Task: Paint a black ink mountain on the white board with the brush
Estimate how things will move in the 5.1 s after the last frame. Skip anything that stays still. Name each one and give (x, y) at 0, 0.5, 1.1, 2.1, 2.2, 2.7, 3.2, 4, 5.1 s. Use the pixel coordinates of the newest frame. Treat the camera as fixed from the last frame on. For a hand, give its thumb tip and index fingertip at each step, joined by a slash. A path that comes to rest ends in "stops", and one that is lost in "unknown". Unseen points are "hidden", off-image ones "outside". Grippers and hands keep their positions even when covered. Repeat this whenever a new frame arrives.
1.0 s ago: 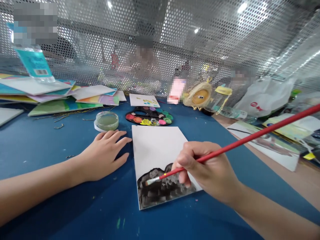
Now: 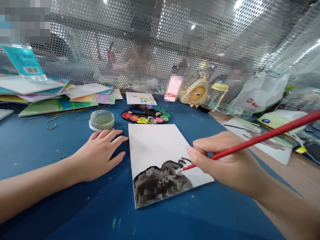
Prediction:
red-handled paintbrush: (240, 147) (251, 152) (258, 149) (264, 145) (259, 146) (259, 145) (259, 137) (266, 157) (277, 146)
right hand: (188, 148)/(223, 163) (201, 144)/(220, 175) (205, 148)/(225, 172) (216, 137)/(233, 163) (207, 139)/(222, 162) (206, 140)/(225, 162) (202, 140)/(224, 161) (212, 153)/(223, 161) (225, 142)/(246, 158)

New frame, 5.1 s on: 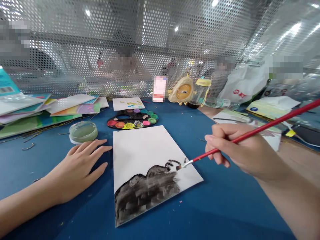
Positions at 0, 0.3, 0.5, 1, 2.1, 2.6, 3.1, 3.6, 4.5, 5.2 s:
red-handled paintbrush: (245, 136) (231, 144) (228, 146) (243, 137) (242, 145) (248, 142) (250, 141) (247, 154) (248, 156) (249, 157)
right hand: (199, 138)/(221, 153) (179, 150)/(193, 159) (176, 154)/(192, 162) (195, 146)/(218, 160) (195, 144)/(215, 160) (196, 143)/(217, 161) (197, 141)/(216, 163) (201, 148)/(213, 169) (203, 153)/(210, 173) (207, 153)/(217, 174)

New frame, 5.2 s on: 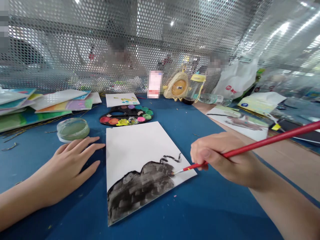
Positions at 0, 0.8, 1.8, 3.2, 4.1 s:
red-handled paintbrush: (243, 149) (246, 141) (241, 137) (243, 149) (245, 159)
right hand: (201, 147)/(211, 168) (200, 139)/(210, 163) (192, 143)/(202, 158) (198, 156)/(213, 176) (200, 163)/(220, 176)

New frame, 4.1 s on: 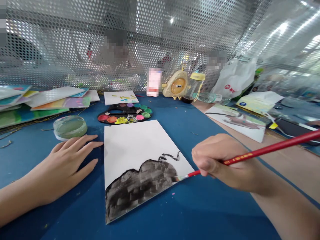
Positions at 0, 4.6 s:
red-handled paintbrush: (245, 157) (177, 155)
right hand: (200, 161)/(219, 174) (164, 149)/(166, 165)

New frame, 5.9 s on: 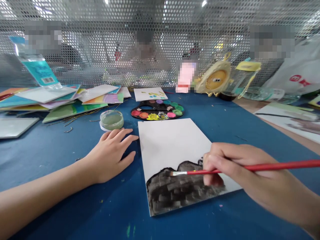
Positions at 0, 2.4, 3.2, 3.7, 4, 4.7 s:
red-handled paintbrush: (241, 169) (295, 216) (171, 48) (128, 68) (133, 60) (162, 65)
right hand: (202, 159)/(213, 183) (259, 195)/(259, 214) (121, 86)/(124, 93) (105, 93)/(107, 101) (108, 79)/(110, 91) (144, 83)/(145, 84)

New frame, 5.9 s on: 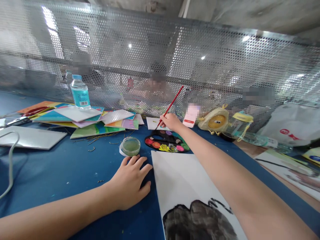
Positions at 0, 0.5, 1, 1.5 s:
red-handled paintbrush: (169, 108) (168, 107) (174, 109) outside
right hand: (157, 119)/(157, 119) (156, 118)/(156, 118) (159, 118)/(159, 118) (279, 178)/(262, 183)

